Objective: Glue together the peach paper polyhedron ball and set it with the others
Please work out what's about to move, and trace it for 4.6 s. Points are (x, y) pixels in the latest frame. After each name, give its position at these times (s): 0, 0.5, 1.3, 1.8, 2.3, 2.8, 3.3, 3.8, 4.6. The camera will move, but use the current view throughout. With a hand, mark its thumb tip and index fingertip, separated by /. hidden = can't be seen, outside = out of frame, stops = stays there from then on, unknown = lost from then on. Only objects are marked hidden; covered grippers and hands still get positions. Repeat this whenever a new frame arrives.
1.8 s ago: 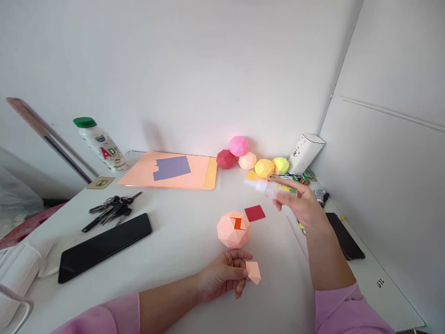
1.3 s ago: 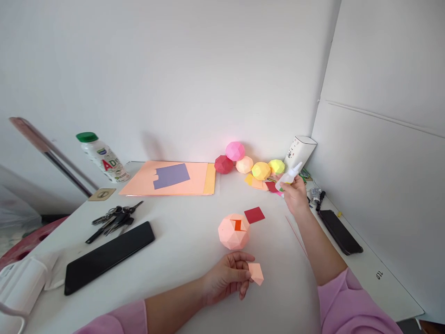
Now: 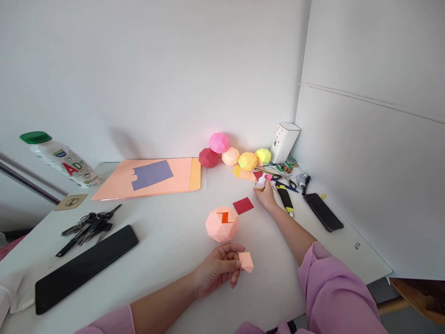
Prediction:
folded peach paper piece: (246, 262) (247, 261) (246, 261) (247, 263) (244, 260) (240, 259) (248, 237) (249, 232) (247, 240)
peach paper polyhedron ball: (222, 225) (222, 225) (222, 225) (222, 225) (222, 225) (222, 225) (222, 225) (232, 234) (230, 240)
left hand: (243, 264)/(244, 252) (243, 264)/(244, 252) (243, 264)/(244, 253) (244, 266)/(244, 255) (244, 262)/(238, 254) (238, 267)/(238, 247) (223, 239)/(205, 213) (230, 253)/(222, 216) (237, 254)/(230, 230)
right hand: (255, 188)/(258, 181) (255, 188)/(259, 181) (255, 188)/(258, 182) (266, 196)/(265, 188) (249, 233)/(255, 246) (242, 264)/(246, 264) (248, 235)/(250, 239) (251, 229)/(251, 231) (248, 237)/(253, 242)

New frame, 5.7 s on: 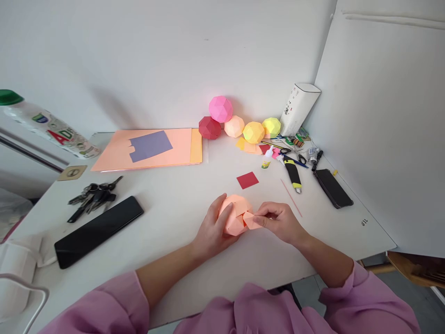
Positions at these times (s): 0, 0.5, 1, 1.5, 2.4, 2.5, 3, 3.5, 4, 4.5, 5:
right hand: (252, 218)/(257, 224) (250, 220)/(258, 226) (250, 221)/(255, 227) (250, 221)/(252, 226) (250, 221)/(246, 225) (250, 222)/(246, 226) (247, 223)/(243, 227) (248, 221)/(248, 230) (247, 220)/(251, 233) (249, 221)/(248, 229) (249, 220)/(249, 230)

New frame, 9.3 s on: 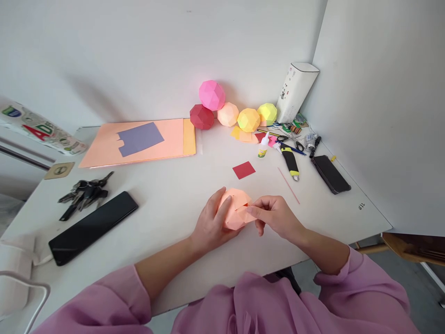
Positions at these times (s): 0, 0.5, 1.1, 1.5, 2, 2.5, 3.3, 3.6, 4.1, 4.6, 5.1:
folded peach paper piece: (244, 214) (245, 214) (245, 213) (245, 214) (243, 213) (241, 210) (234, 206) (230, 205) (228, 202) (226, 201) (223, 197)
peach paper polyhedron ball: (235, 209) (236, 210) (236, 210) (236, 210) (235, 210) (236, 206) (234, 204) (232, 204) (230, 204) (228, 204) (226, 205)
left hand: (244, 220)/(235, 199) (245, 222)/(235, 200) (245, 222)/(236, 200) (245, 222)/(236, 200) (245, 225)/(231, 197) (237, 221)/(230, 191) (235, 216)/(235, 195) (231, 211)/(233, 195) (226, 208)/(231, 193) (225, 207)/(225, 199) (221, 205)/(222, 195)
right hand: (247, 208)/(252, 218) (247, 208)/(252, 217) (247, 207)/(252, 217) (246, 208)/(249, 217) (247, 210)/(255, 211) (248, 213)/(256, 216) (243, 217)/(246, 214) (244, 215)/(247, 211) (238, 209)/(238, 204) (236, 209)/(235, 202) (236, 205)/(233, 203)

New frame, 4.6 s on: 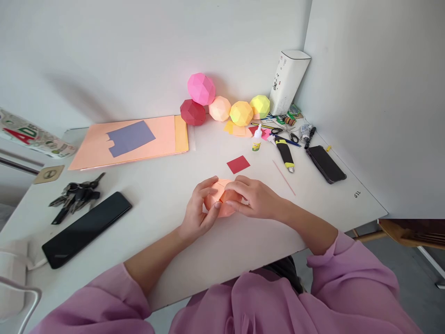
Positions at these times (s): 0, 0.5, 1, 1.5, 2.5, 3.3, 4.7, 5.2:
right hand: (230, 202)/(228, 196) (229, 199)/(226, 197) (223, 197)/(224, 198) stops

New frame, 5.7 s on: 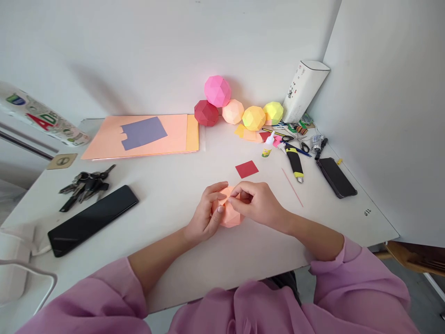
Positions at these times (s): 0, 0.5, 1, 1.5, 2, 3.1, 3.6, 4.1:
black-handled scissors: (296, 143) (296, 143) (296, 143) (296, 143) (296, 143) (296, 136) (322, 127) (255, 216)
right hand: (233, 201)/(236, 204) (231, 198)/(237, 199) (242, 187)/(242, 192) (294, 189)/(293, 193) (299, 185)/(293, 187) (298, 142)/(303, 136) (310, 131)/(311, 123) (257, 210)/(241, 216)

